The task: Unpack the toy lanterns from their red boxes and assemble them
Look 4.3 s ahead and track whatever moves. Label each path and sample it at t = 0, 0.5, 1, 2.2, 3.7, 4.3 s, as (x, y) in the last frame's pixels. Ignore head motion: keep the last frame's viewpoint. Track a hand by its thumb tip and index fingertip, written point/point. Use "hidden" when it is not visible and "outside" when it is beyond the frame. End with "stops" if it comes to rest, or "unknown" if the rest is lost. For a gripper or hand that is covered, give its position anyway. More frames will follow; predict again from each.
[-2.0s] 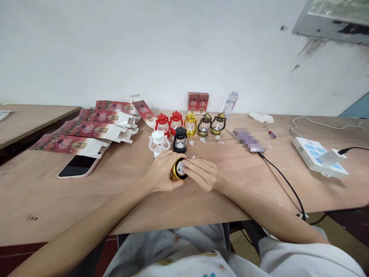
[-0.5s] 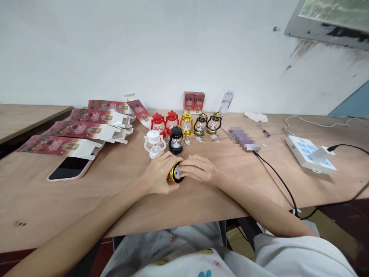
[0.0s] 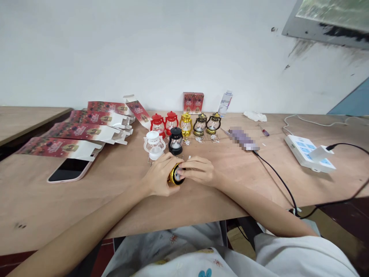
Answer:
gold toy lantern: (175, 175) (176, 174) (176, 174) (177, 181) (173, 182) (179, 172)
left hand: (177, 180)/(184, 167) (178, 181)/(185, 165) (177, 181)/(185, 164) (153, 174)/(150, 153) (79, 146)/(77, 156) (180, 182)/(181, 165)
right hand: (183, 175)/(179, 173) (185, 179)/(181, 174) (184, 179)/(181, 174) (182, 189)/(182, 174) (179, 188)/(180, 173) (180, 188)/(184, 164)

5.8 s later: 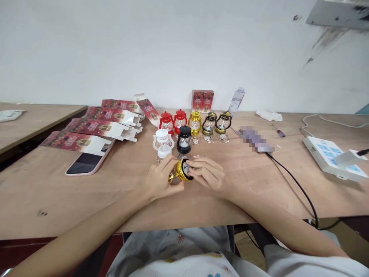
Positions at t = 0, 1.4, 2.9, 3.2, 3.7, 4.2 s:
small gray battery cover: (187, 169) (200, 162) hidden hidden hidden hidden
right hand: (191, 173)/(190, 176) (205, 179)/(206, 168) (193, 168)/(189, 169) stops

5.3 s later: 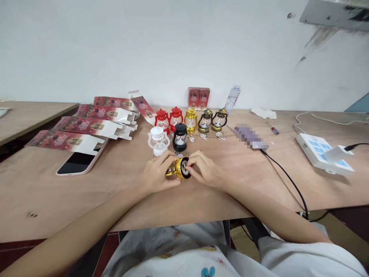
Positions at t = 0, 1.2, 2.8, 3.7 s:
gold toy lantern: (178, 168) (177, 167) (173, 160) (174, 161)
left hand: (176, 174)/(178, 162) (176, 173)/(178, 162) (170, 160)/(177, 154) (171, 161)/(178, 155)
right hand: (188, 168)/(188, 168) (190, 167)/(189, 166) (186, 157)/(197, 165) (189, 152)/(190, 154)

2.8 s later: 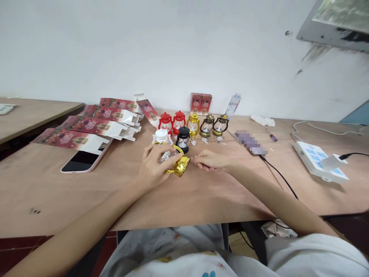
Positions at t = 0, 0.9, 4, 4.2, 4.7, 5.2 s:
gold toy lantern: (175, 162) (176, 163) (196, 140) stops
red Christmas lantern box: hidden hidden (193, 99) (194, 100) (209, 69) (209, 152)
right hand: (188, 159)/(199, 167) (191, 155)/(192, 156) (198, 103)/(197, 95) (196, 107)/(198, 98) (218, 85)/(234, 69) (221, 155)/(211, 148)

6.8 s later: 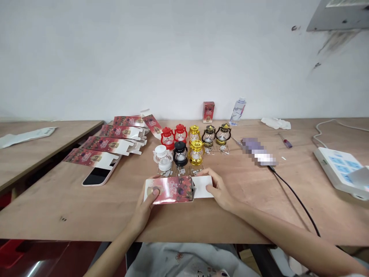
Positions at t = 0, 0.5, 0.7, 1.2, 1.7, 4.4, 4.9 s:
red Christmas lantern box: (171, 190) (167, 190) (169, 193) (174, 197) (173, 194) (194, 205) (195, 206)
left hand: (157, 187)/(158, 176) (155, 186)/(156, 187) (158, 192)/(154, 182) (165, 211)/(154, 190) (164, 207)/(153, 187) (183, 212)/(179, 197) (180, 201)/(174, 190)
right hand: (206, 190)/(199, 180) (197, 187)/(196, 194) (195, 189)/(199, 198) (194, 190)/(195, 194) (202, 177)/(202, 180) unknown

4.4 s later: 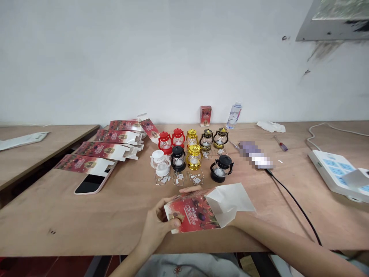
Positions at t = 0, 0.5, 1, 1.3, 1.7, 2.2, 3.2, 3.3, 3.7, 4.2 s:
red Christmas lantern box: (193, 212) (194, 213) (191, 209) (188, 208) (195, 192) (197, 188) stops
left hand: (182, 220)/(178, 204) (178, 208)/(173, 196) (178, 214)/(167, 215) (178, 215)/(164, 219) (164, 207)/(167, 215) (177, 222)/(173, 209) (175, 217)/(168, 207) stops

